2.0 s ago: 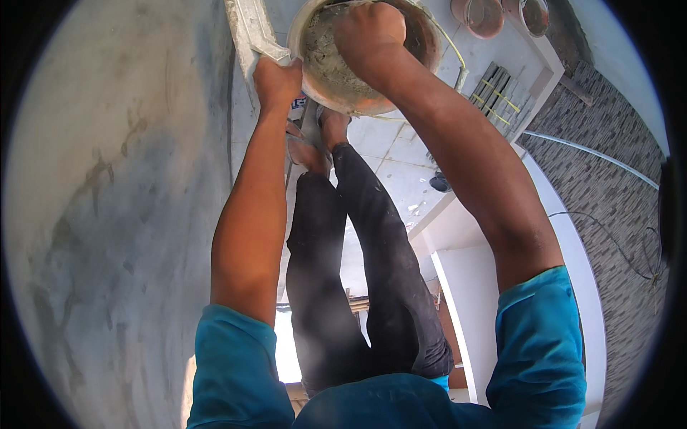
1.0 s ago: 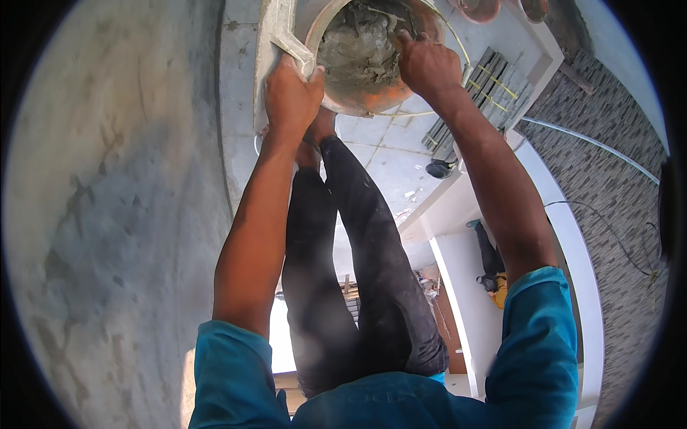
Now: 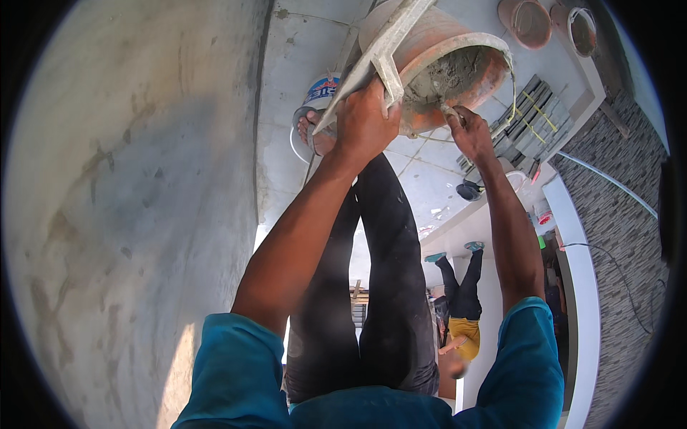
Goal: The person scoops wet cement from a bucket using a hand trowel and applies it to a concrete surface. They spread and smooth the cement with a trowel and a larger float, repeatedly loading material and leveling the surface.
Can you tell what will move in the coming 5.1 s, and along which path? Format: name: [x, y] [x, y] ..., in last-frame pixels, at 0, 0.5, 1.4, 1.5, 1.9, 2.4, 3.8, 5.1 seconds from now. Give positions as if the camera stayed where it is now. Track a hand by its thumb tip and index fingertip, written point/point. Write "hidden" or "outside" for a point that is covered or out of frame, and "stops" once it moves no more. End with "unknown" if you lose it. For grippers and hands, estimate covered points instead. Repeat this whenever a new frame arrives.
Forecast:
steel hand trowel with wooden handle: [442, 101] [418, 87] [488, 166] [509, 209] outside hidden hidden hidden
long white plastering float: [374, 54] [339, 27] [288, 74] [303, 110] [322, 419] hidden hidden hidden
orange bucket of wet cement: [438, 70] [433, 66] [399, 45] stops
left hand: [399, 105]/[388, 79] [373, 79]/[355, 57] [315, 138]/[301, 117] [325, 149]/[300, 124] [220, 400]/[331, 398] unknown
right hand: [448, 116]/[452, 110] [425, 101]/[419, 103] [508, 219]/[495, 217] [524, 262]/[511, 257] outside unknown

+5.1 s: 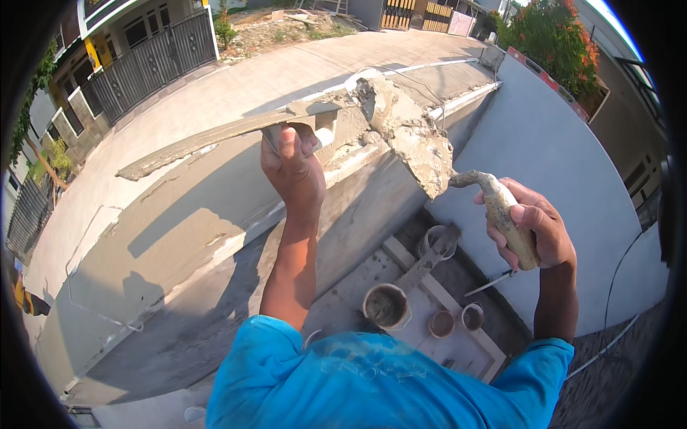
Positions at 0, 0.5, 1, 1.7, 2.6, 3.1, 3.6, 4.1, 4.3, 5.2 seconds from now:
steel hand trowel with wooden handle: [440, 172] [359, 154] [432, 161] [338, 110] [215, 172] [215, 176] [242, 158] [174, 210] [153, 224] [252, 157]
long white plastering float: [252, 129] [215, 166] [218, 120] [233, 228] [144, 422] [150, 405] [179, 410] [196, 396] [193, 396] [193, 382]
left hand: [288, 127]/[294, 120] [282, 137]/[281, 126] [215, 147]/[232, 120] [269, 263]/[280, 230] outside/[166, 418] [175, 414]/[172, 400] [204, 405]/[193, 388] [201, 405]/[196, 395] [197, 405]/[193, 396] [200, 398]/[197, 389]
right hand: [508, 202]/[479, 192] [389, 224]/[381, 189] [457, 197]/[460, 172] [364, 133]/[357, 106] [231, 156]/[248, 154] [236, 168]/[250, 144] [254, 156]/[274, 147] [184, 215]/[208, 216] [169, 241]/[181, 226] [266, 159]/[282, 136]

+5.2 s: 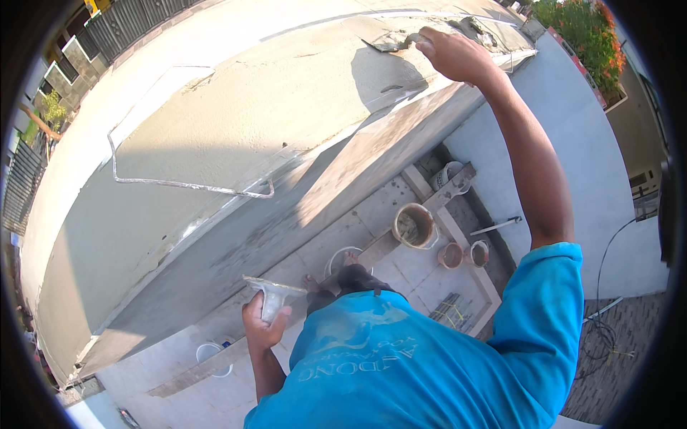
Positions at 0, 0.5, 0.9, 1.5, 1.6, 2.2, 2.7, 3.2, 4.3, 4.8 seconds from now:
steel hand trowel with wooden handle: [395, 41] [399, 27] [345, 35] [164, 220] [129, 296] [125, 263] [222, 306] [224, 273] [245, 96] [282, 70]
long white plastering float: [274, 290] [287, 279] [280, 291] [149, 428] outside outside outside [99, 402] [179, 350] [173, 343]
left hand: [285, 309]/[278, 299] [295, 303]/[286, 295] [290, 312]/[281, 304] [181, 424]/[168, 392] [176, 426]/[156, 393] [144, 420]/[113, 384] outside/[106, 406] [120, 428]/[80, 388] [190, 367]/[182, 337] [183, 362]/[180, 336]
right hand: [420, 44]/[424, 33] [437, 30]/[436, 26] [382, 31]/[383, 27] [261, 182]/[229, 178] [214, 282]/[192, 242] [281, 294]/[218, 244] [299, 288]/[261, 299] [275, 227]/[244, 248] [271, 86]/[302, 96] [302, 61]/[327, 77]

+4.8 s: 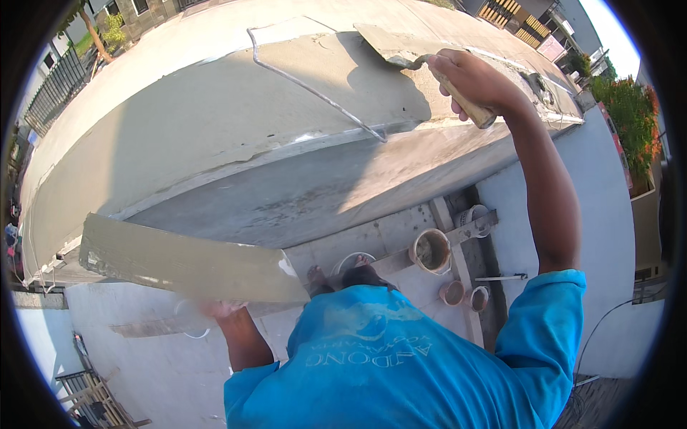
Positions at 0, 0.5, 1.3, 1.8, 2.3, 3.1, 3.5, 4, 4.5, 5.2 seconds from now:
steel hand trowel with wooden handle: [410, 58] [395, 58] [509, 79] [430, 87] [489, 101] [484, 157] [483, 117] [477, 197] [481, 158] [528, 140]
long white plastering float: [193, 264] [202, 255] [235, 257] hidden hidden hidden hidden hidden hidden hidden
left hand: [194, 288]/[206, 259] [200, 273]/[217, 252] [222, 284]/[244, 276] unknown
right hand: [431, 58]/[439, 78] [418, 66]/[425, 73] [520, 87]/[519, 92] [461, 95]/[458, 99] [505, 113]/[505, 124] [509, 189]/[504, 180] [475, 159]/[490, 141] [476, 226]/[487, 210] [504, 185]/[486, 193] [532, 179]/[537, 168]

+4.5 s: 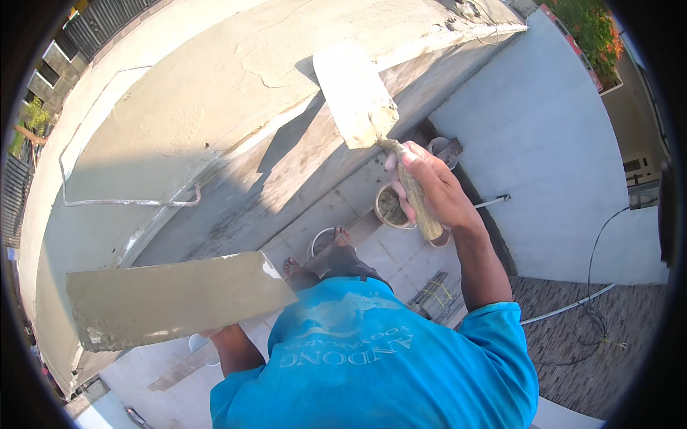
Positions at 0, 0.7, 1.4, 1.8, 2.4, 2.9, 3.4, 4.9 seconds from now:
steel hand trowel with wooden handle: [370, 127] [440, 76] [420, 75] [226, 173] [425, 37] [536, 93] [491, 142] [308, 166]
long white plastering float: hidden hidden hidden hidden hidden [455, 128] [493, 161] [471, 18]
right hand: [413, 154]/[393, 169] [460, 130]/[465, 111] [453, 94]/[458, 101] [271, 194]/[290, 154] [461, 56]/[468, 54] [533, 127]/[534, 116] [494, 178]/[491, 177] [475, 8]/[479, 17]

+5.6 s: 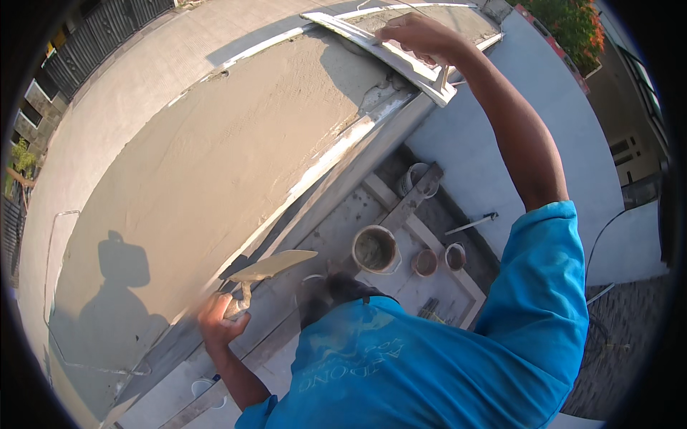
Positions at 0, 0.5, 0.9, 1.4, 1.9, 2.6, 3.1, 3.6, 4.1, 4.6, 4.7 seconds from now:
long white plastering float: [383, 56] [374, 73] [426, 44] [375, 55] [302, 135] [427, 56] [431, 34] [402, 45] [335, 86] [305, 98] [335, 77]
right hand: [382, 37]/[387, 45] [373, 57]/[384, 51] [425, 30]/[429, 38] [375, 37]/[375, 45] [309, 89]/[312, 95] [426, 40]/[427, 50] [433, 23]/[433, 31] [401, 28]/[400, 39] [321, 65]/[328, 70] [299, 81]/[328, 78] [328, 60]/[350, 56]

